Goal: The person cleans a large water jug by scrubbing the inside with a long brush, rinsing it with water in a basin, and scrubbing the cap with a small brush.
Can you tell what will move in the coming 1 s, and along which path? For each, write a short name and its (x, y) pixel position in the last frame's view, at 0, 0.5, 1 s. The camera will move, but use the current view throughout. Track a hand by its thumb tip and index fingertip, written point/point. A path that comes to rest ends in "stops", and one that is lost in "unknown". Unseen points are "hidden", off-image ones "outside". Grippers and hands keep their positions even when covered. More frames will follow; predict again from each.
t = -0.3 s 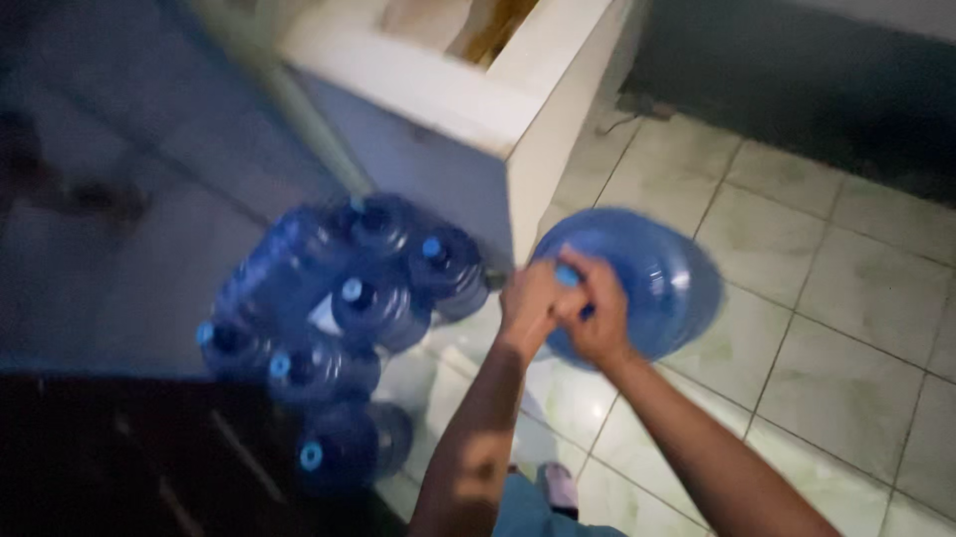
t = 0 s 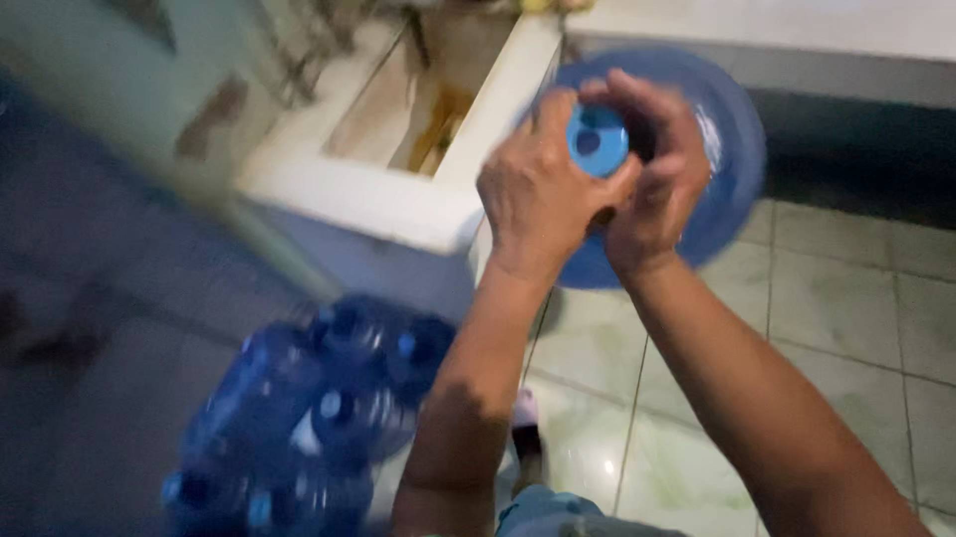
large blue water jug: (645, 164) (498, 19) (486, 39)
left hand: (634, 161)/(574, 106) outside (597, 52)/outside
right hand: (663, 176)/(618, 91) outside outside/(596, 16)

